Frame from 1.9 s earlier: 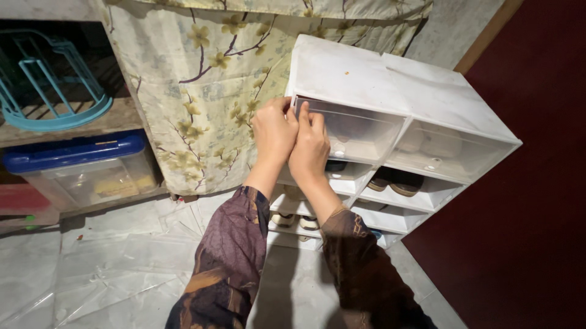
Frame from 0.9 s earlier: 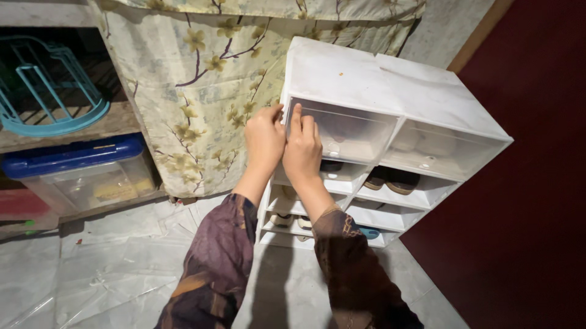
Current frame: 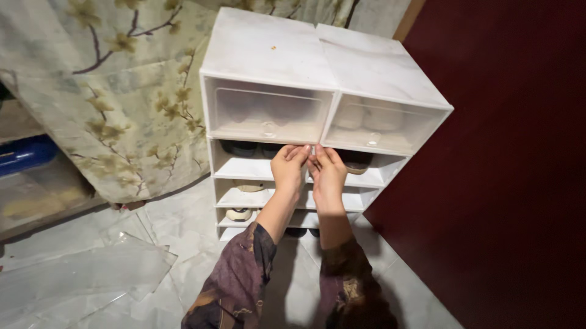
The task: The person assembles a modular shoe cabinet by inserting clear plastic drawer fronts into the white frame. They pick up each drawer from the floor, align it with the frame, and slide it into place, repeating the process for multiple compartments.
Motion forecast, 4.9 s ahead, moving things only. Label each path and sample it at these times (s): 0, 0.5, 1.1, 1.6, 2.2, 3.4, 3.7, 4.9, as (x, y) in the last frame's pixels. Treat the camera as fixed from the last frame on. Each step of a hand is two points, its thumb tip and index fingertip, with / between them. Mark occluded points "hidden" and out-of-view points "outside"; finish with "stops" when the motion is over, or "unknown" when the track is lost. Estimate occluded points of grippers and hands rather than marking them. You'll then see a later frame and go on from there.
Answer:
left hand: (307, 147)/(304, 145) (309, 141)/(308, 148) (208, 147)/(201, 141) (202, 136)/(201, 121) (212, 142)/(199, 133) (209, 134)/(196, 130) (237, 135)/(235, 140) (249, 133)/(243, 135)
right hand: (321, 147)/(318, 148) (319, 143)/(316, 148) (245, 162)/(247, 157) (216, 137)/(213, 140) (248, 144)/(246, 146) (251, 139)/(250, 140) (275, 139)/(275, 140) (270, 137)/(274, 132)

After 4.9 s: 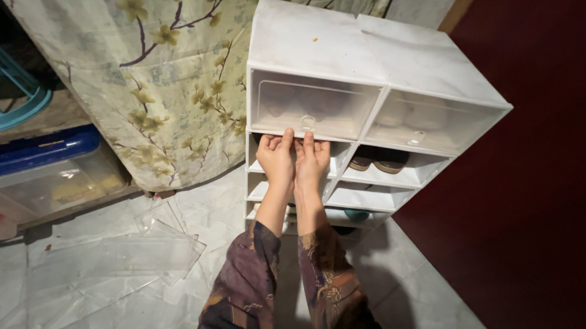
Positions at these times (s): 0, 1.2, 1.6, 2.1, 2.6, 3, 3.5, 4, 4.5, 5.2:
left hand: (290, 130)/(284, 132) (302, 135)/(299, 137) (253, 131)/(244, 118) (249, 128)/(244, 120) (246, 127)/(243, 119) (254, 132)/(238, 126) (284, 130)/(282, 131) (284, 129)/(281, 132) (278, 141)/(277, 139) (63, 207)/(87, 174)
right hand: (310, 134)/(313, 129) (346, 141)/(339, 137) (280, 133)/(279, 131) (273, 129)/(272, 128) (260, 129)/(265, 124) (290, 138)/(292, 135) (312, 135)/(314, 133) (310, 135)/(315, 130) (306, 140)/(306, 136) (241, 172)/(230, 158)

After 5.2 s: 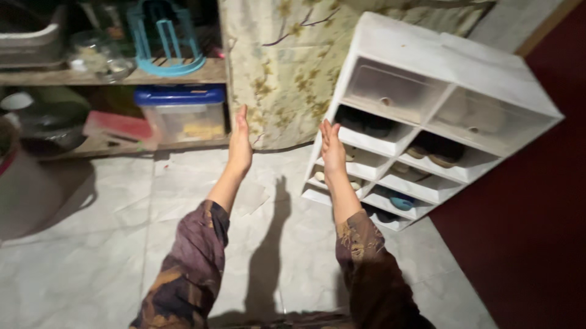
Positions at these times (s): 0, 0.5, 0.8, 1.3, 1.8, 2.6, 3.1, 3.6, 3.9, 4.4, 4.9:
clear plastic drawer front: hidden (146, 217) (146, 217) (146, 217) (133, 218) (129, 231) (179, 186) (260, 159) (308, 156) (381, 165) (438, 171)
left hand: (239, 118)/(245, 107) (142, 138)/(148, 128) (121, 169)/(127, 162) (97, 236)/(97, 242) (123, 237)/(110, 244) (96, 243)/(101, 240) (149, 197)/(143, 182) (226, 166)/(219, 136) (274, 162)/(270, 131) (342, 165)/(347, 133) (401, 164)/(402, 141)
right hand: (338, 127)/(326, 121) (261, 131)/(252, 128) (215, 156)/(211, 155) (163, 226)/(171, 215) (165, 226)/(178, 212) (175, 228)/(175, 227) (222, 190)/(228, 172) (294, 165)/(304, 144) (341, 163)/(351, 144) (416, 171)/(426, 158) (473, 176)/(478, 171)

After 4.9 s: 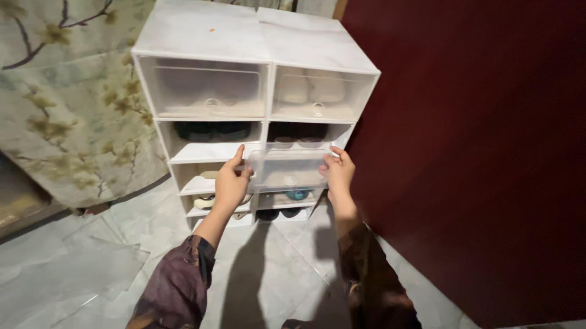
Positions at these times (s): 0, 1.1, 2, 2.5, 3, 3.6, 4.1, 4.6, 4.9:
clear plastic drawer front: (288, 165) (305, 156) (306, 151) stops
left hand: (250, 171)/(242, 145) (267, 158)/(261, 136) (261, 148)/(263, 141) (257, 144)/(257, 137) (262, 136)/(256, 130) stops
right hand: (325, 156)/(329, 148) (346, 140)/(356, 132) (267, 153)/(279, 136) (261, 153)/(272, 133) (264, 154)/(272, 132) (259, 147)/(271, 129) (261, 149)/(273, 131) stops

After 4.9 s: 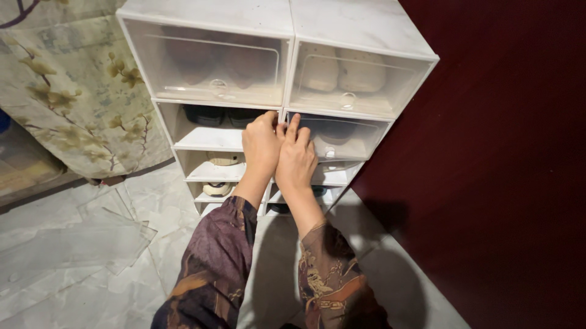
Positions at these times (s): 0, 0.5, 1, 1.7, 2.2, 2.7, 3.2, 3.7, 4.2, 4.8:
clear plastic drawer front: (336, 138) (334, 141) (330, 133) (317, 130) (320, 132) (329, 133) (331, 134) (328, 133) stops
left hand: (284, 122)/(276, 117) (274, 132)/(272, 125) (317, 166)/(314, 159) (355, 150)/(352, 152) (323, 162)/(321, 162) (276, 153)/(271, 136) (280, 150)/(272, 141) (282, 149)/(272, 139) (295, 150)/(272, 136) (315, 152)/(310, 151)
right hand: (284, 138)/(296, 116) (282, 140)/(301, 118) (369, 159)/(371, 149) (362, 150)/(364, 145) (361, 164)/(359, 166) (282, 151)/(280, 151) (292, 150)/(290, 154) (364, 157)/(367, 153) (361, 153)/(364, 150) (331, 156)/(364, 160)

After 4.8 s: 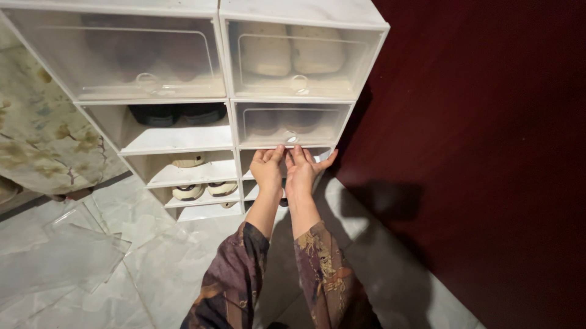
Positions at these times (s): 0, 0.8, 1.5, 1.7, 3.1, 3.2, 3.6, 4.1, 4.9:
left hand: (280, 147)/(276, 146) (279, 146)/(275, 149) (173, 176)/(183, 162) (94, 189)/(110, 171) outside outside outside outside outside
right hand: (297, 149)/(334, 150) (295, 146)/(334, 148) (276, 163)/(272, 162) (226, 160)/(213, 154) outside outside outside/(0, 315) (1, 323)/(18, 304) outside/(22, 286)

